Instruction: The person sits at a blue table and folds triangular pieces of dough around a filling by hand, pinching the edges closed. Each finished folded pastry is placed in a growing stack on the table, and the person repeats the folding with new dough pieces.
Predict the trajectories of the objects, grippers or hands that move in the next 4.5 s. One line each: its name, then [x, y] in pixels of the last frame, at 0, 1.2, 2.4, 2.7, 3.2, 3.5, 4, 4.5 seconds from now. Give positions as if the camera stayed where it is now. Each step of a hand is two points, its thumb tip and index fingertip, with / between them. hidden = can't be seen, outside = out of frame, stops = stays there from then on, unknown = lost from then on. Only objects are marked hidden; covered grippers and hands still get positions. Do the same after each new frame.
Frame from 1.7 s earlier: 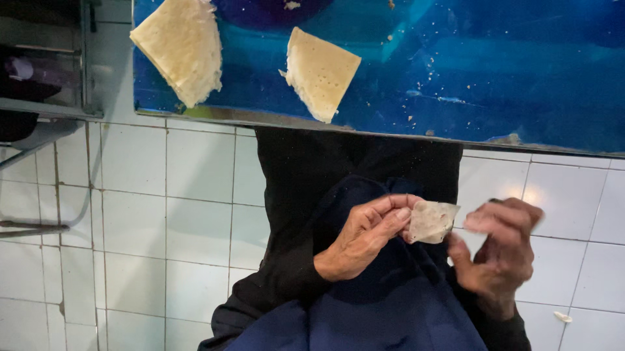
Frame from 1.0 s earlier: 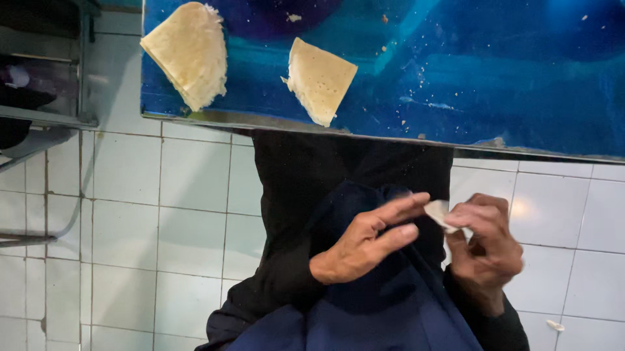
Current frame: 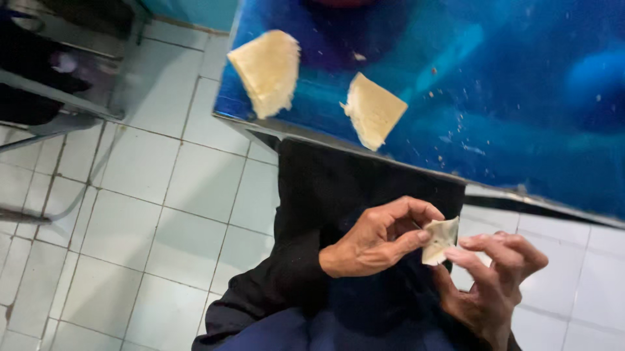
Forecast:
torn whitish dough wrapper: [439, 240] [311, 112] [278, 5] stops
small stack of triangular dough wrappers: [373, 110] [373, 110] [434, 93] [436, 92] [397, 131] [413, 185] [417, 211] [426, 221]
left hand: [428, 233]/[440, 218] [308, 111]/[286, 86] [314, 106]/[285, 68] [238, 70]/[179, 30] [350, 165]/[342, 113] [399, 196]/[409, 172] [394, 202]/[421, 189] [412, 215]/[431, 198]
right hand: [439, 255]/[454, 252] [311, 103]/[317, 85] [465, 93]/[459, 76] [464, 95]/[465, 80] [435, 129]/[422, 110] [442, 199]/[442, 177] [412, 239]/[420, 228] [444, 231]/[446, 223]

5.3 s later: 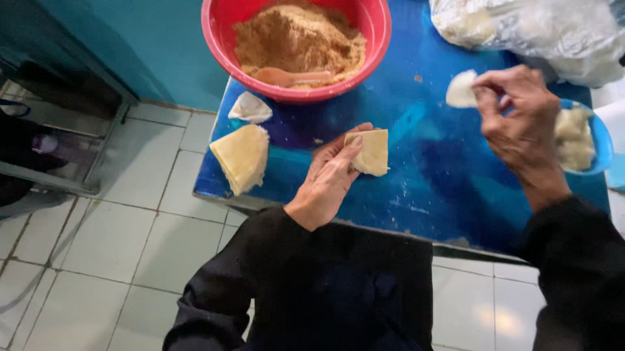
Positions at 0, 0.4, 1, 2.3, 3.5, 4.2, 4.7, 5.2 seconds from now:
small stack of triangular dough wrappers: [369, 151] [370, 151] [388, 165] [414, 193] [401, 212] [401, 204] stops
thin triangular dough wrapper: [462, 89] [433, 101] stops
thin triangular dough wrapper: hidden hidden hidden [427, 171] [445, 169] [437, 106] [445, 101] [445, 109]
left hand: [359, 138]/[376, 127] [356, 143]/[372, 130] [363, 152]/[387, 140] [404, 194]/[401, 155] [404, 197]/[417, 188] [399, 188]/[413, 176] [400, 192]/[414, 176] [400, 194]/[415, 176]
right hand: [478, 87]/[479, 84] [445, 126]/[445, 112] [417, 175]/[418, 159] [441, 166]/[437, 155] [460, 169]/[449, 163] [436, 111]/[444, 102] [455, 90]/[461, 89] [450, 116]/[453, 109]

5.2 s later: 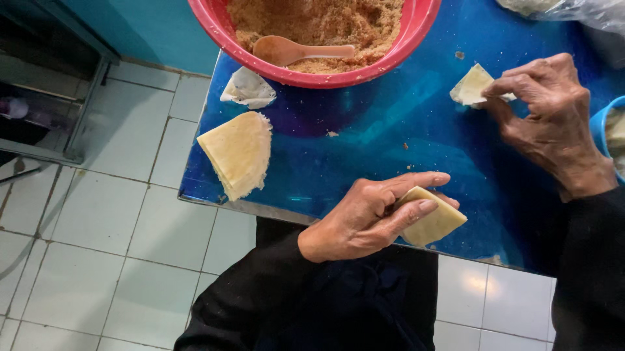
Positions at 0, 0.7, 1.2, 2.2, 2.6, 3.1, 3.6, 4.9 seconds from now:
small stack of triangular dough wrappers: [432, 218] [432, 219] [431, 219] [431, 220] [431, 219] [414, 175] [412, 166] [410, 169]
thin triangular dough wrapper: [485, 93] [477, 100] [474, 100] [471, 101] [472, 101] [482, 105] stops
left hand: [432, 206]/[449, 181] [431, 207]/[448, 182] [431, 207]/[448, 178] [429, 208]/[447, 179] [427, 208]/[446, 179] [400, 190]/[408, 124] [412, 185]/[411, 109] [415, 184]/[402, 104]
right hand: [489, 100]/[495, 93] [499, 88]/[498, 85] [482, 95]/[491, 94] [497, 102]/[499, 102] [506, 102]/[503, 100] [436, 201]/[441, 182] [419, 193]/[422, 176] [430, 180]/[428, 170]

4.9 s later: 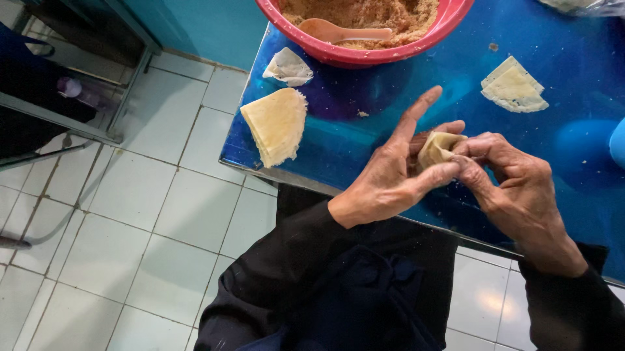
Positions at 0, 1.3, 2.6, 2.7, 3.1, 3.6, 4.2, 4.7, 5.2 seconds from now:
small stack of triangular dough wrappers: [437, 152] [448, 162] [444, 154] [444, 153] [443, 155] [444, 155] [440, 153] [440, 156] [445, 157]
thin triangular dough wrapper: [449, 146] [515, 135] [515, 98] [515, 98] [508, 101] [506, 103] [514, 96] stops
thin triangular dough wrapper: hidden hidden hidden hidden hidden hidden [452, 141] [461, 146] [541, 115]
left hand: [442, 167]/[434, 87] [433, 158]/[410, 77] [436, 153]/[411, 79] [436, 151]/[411, 79] [435, 153]/[409, 81] [436, 151]/[412, 81] [439, 156]/[423, 78] [453, 165]/[414, 75] [439, 156]/[404, 76]
right hand: [457, 164]/[455, 156] [547, 136]/[532, 130] [522, 128]/[527, 125] [522, 130]/[526, 126] [534, 87]/[528, 83] [535, 94]/[534, 93] [459, 155]/[462, 144] [474, 165]/[471, 147] [572, 119]/[561, 102]

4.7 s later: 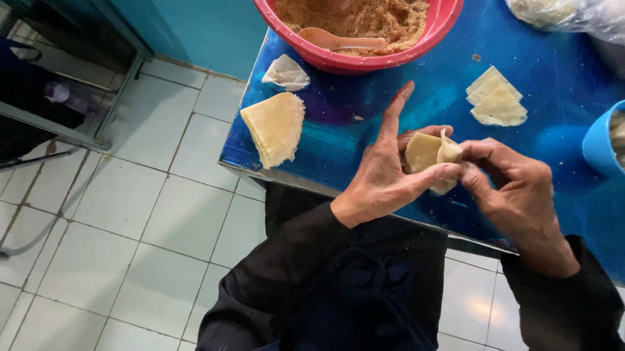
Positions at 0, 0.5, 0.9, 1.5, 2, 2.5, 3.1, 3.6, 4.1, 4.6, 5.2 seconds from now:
thin triangular dough wrapper: [449, 149] [520, 122] [499, 111] [503, 114] [500, 123] [494, 126] [494, 127] [495, 125] [503, 118] stops
thin triangular dough wrapper: hidden hidden hidden hidden hidden hidden hidden hidden hidden [482, 147] [499, 116]
left hand: [442, 168]/[405, 84] [429, 158]/[396, 84] [429, 160]/[396, 86] [429, 155]/[404, 86] [423, 153]/[402, 87] [423, 155]/[404, 89] [425, 156]/[403, 88] [424, 158]/[404, 90] [422, 164]/[419, 90] [422, 162]/[420, 89] [420, 165]/[418, 94]
right hand: [462, 167]/[458, 151] [548, 125]/[538, 110] [519, 111]/[521, 107] [516, 147]/[520, 131] [519, 139]/[516, 127] [511, 114]/[513, 107] [508, 121]/[512, 111] [523, 116]/[522, 107] [435, 188]/[449, 162] [509, 148]/[500, 136] [513, 134]/[517, 129]

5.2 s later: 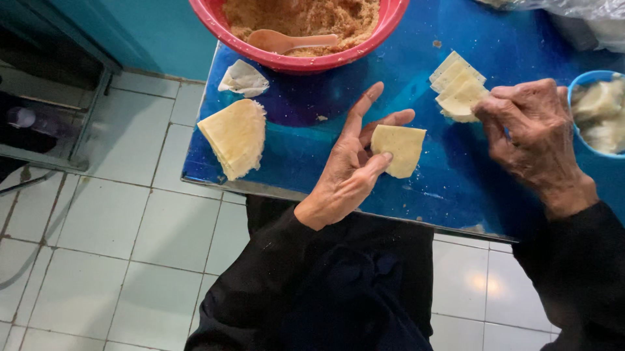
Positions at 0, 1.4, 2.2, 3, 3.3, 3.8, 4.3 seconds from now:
small stack of triangular dough wrappers: [398, 149] [396, 144] [422, 178] [436, 184] [414, 162] [384, 135] [391, 141]
thin triangular dough wrapper: [465, 99] [470, 113] stops
thin triangular dough wrapper: hidden hidden hidden hidden [458, 169] [512, 111] [476, 118]
left hand: [389, 157]/[379, 85] [390, 159]/[380, 82] [415, 186]/[393, 129] [425, 188]/[406, 134] [405, 164]/[386, 122] [372, 138]/[349, 103] [380, 146]/[359, 107]
right hand: [479, 116]/[482, 111] [421, 176]/[428, 156] [439, 193]/[432, 196] [454, 183]/[449, 174] [491, 173]/[471, 164] [529, 109]/[527, 104] [481, 135]/[485, 133]

